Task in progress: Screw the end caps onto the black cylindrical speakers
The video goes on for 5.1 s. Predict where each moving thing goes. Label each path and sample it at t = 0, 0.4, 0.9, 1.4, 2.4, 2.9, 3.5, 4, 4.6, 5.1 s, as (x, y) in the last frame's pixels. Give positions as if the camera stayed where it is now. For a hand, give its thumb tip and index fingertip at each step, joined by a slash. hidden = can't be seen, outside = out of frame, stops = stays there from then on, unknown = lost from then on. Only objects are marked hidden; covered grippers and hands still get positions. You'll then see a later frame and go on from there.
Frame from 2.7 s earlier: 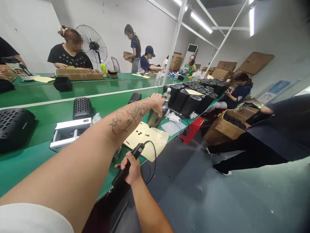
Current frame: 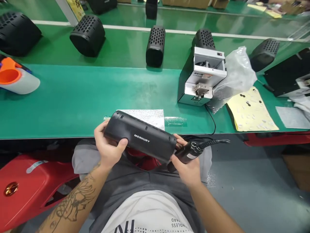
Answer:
black electric screwdriver: (188, 154) (186, 156) (197, 162) (226, 189) hidden hidden (251, 85) (246, 51) (296, 76) (208, 89)
black cylindrical speaker: (140, 137) (146, 142) (148, 144) (171, 156) (300, 104) (283, 102) stops
black cylindrical speaker: (88, 36) (88, 36) (88, 36) (88, 36) (88, 36) (88, 36) (108, 35) (130, 120) (139, 120) (137, 120)
left hand: (126, 139)/(108, 123) (128, 149)/(108, 130) (125, 160)/(114, 120) (155, 173)/(155, 164) (275, 118)/(296, 112) (108, 47)/(77, 31) (109, 49)/(89, 36) (121, 131)/(114, 108) (128, 135)/(113, 109) (128, 136)/(113, 109)
right hand: (168, 154)/(174, 142) (169, 153)/(173, 142) (175, 159)/(179, 151) (201, 176)/(215, 168) unknown

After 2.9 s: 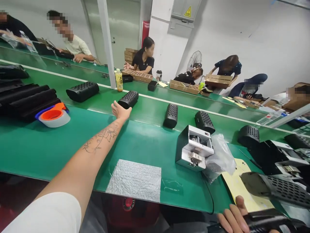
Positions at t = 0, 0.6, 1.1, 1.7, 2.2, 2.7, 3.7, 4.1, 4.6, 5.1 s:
black electric screwdriver: hidden (231, 177) (221, 151) (242, 202) (193, 196) (188, 195) (224, 163) (183, 207) (155, 188) (153, 186)
black cylindrical speaker: (128, 99) (133, 103) (130, 177) (137, 179) (134, 180) (135, 180) (137, 177) (136, 176) (134, 176) (133, 177)
left hand: (131, 110)/(116, 100) (131, 110)/(121, 101) (117, 187)/(121, 161) (121, 194)/(119, 161) (121, 196)/(119, 161) (122, 196)/(120, 161) (124, 192)/(121, 159) (125, 192)/(123, 159) (126, 192)/(125, 159) (127, 193)/(126, 157)

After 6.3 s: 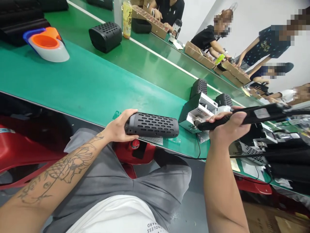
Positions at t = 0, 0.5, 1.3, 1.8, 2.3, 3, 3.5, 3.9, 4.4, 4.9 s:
black electric screwdriver: (240, 118) (186, 108) (157, 108) (260, 109) (236, 115) (218, 127) (210, 127) (221, 128) (233, 115) (225, 120)
black cylindrical speaker: (153, 126) (147, 124) (144, 124) (146, 130) (149, 126) (151, 124) stops
left hand: (136, 134)/(138, 110) (139, 137)/(141, 110) (141, 137)/(143, 110) (142, 154)/(132, 137) (150, 138)/(158, 117) (151, 135)/(160, 115) (151, 136)/(159, 114) (152, 136)/(160, 113) (151, 114)/(149, 107) (151, 116)/(147, 114)
right hand: (251, 109)/(234, 108) (185, 128)/(158, 99) (143, 125)/(142, 111) (266, 105)/(234, 96) (241, 108)/(227, 109) (219, 133)/(198, 122) (204, 140)/(190, 129) (226, 131)/(202, 119) (240, 107)/(227, 111) (228, 125)/(199, 108)

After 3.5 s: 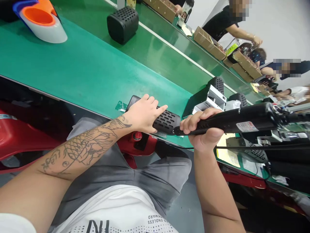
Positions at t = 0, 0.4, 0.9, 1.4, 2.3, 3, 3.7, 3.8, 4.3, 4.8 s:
black electric screwdriver: (228, 121) (239, 123) (245, 111) (253, 113) (204, 108) (248, 110) (180, 80) (169, 80) (167, 92) (222, 90)
black cylindrical speaker: (155, 116) (155, 117) (155, 116) (153, 116) (149, 116) (155, 116) (145, 118) (143, 117) (141, 118) (152, 117)
left hand: (155, 129)/(164, 107) (156, 129)/(165, 106) (156, 106)/(153, 99) (156, 108)/(151, 106) (157, 107)/(152, 109) (154, 107)/(151, 107) (148, 108)/(145, 108) (146, 104)/(143, 103) (147, 115)/(145, 115) (142, 101)/(144, 98)
right hand: (220, 135)/(202, 123) (248, 126)/(216, 112) (255, 102)/(238, 106) (259, 118)/(216, 99) (177, 116)/(177, 108) (257, 102)/(240, 105) (155, 81)/(154, 77) (142, 82)/(148, 81) (134, 107)/(146, 96) (227, 92)/(190, 77)

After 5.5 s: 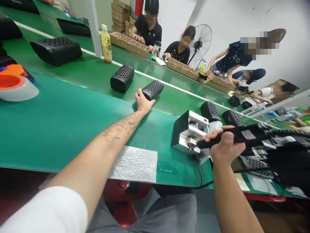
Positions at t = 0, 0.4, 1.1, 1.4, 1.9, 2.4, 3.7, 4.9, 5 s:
black electric screwdriver: (235, 136) (222, 148) outside (223, 199) (204, 191) (219, 190) (183, 191) (228, 137) (226, 140)
black cylindrical speaker: (152, 91) (162, 112) stops
black cylindrical speaker: (122, 78) (124, 77) (130, 162) (130, 163) (130, 164) (131, 167) (133, 165) (139, 163) (139, 162)
left hand: (154, 103)/(143, 89) (133, 87)/(118, 73) (110, 175)/(113, 146) (110, 174)/(112, 149) (112, 179)/(114, 147) (116, 178)/(117, 149) (124, 176)/(123, 146) (124, 173)/(122, 146) (124, 173)/(122, 145)
right hand: (230, 131)/(225, 131) (227, 143)/(223, 140) outside/(245, 183) (217, 219)/(192, 166) (179, 206)/(178, 171) (205, 195)/(191, 169) (175, 219)/(163, 166) (226, 124)/(222, 131) (223, 129)/(217, 134)

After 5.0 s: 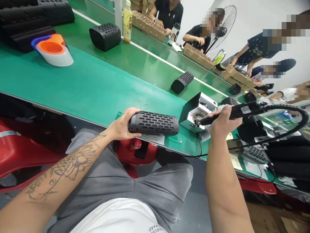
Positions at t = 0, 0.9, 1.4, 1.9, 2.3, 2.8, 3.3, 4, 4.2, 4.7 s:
black electric screwdriver: (230, 113) (166, 100) (159, 104) (190, 109) (236, 109) (231, 113) (240, 125) (213, 115) (213, 116) (235, 109)
black cylindrical speaker: (154, 124) (146, 123) (146, 123) (149, 124) (155, 127) (153, 120) (154, 122) stops
left hand: (139, 135)/(141, 111) (142, 136)/(143, 112) (143, 137)/(143, 113) (144, 138)/(138, 115) (155, 156)/(171, 150) (156, 132)/(158, 110) (153, 133)/(161, 112) (153, 134)/(161, 113) (153, 134)/(161, 113) (155, 134)/(161, 111)
right hand: (229, 103)/(223, 110) (144, 100)/(151, 101) (129, 115)/(146, 113) (179, 103)/(173, 100) (232, 96)/(229, 105) (226, 102)/(224, 108) (234, 115)/(223, 114) (193, 115)/(195, 115) (190, 116)/(193, 116) (229, 97)/(226, 106)

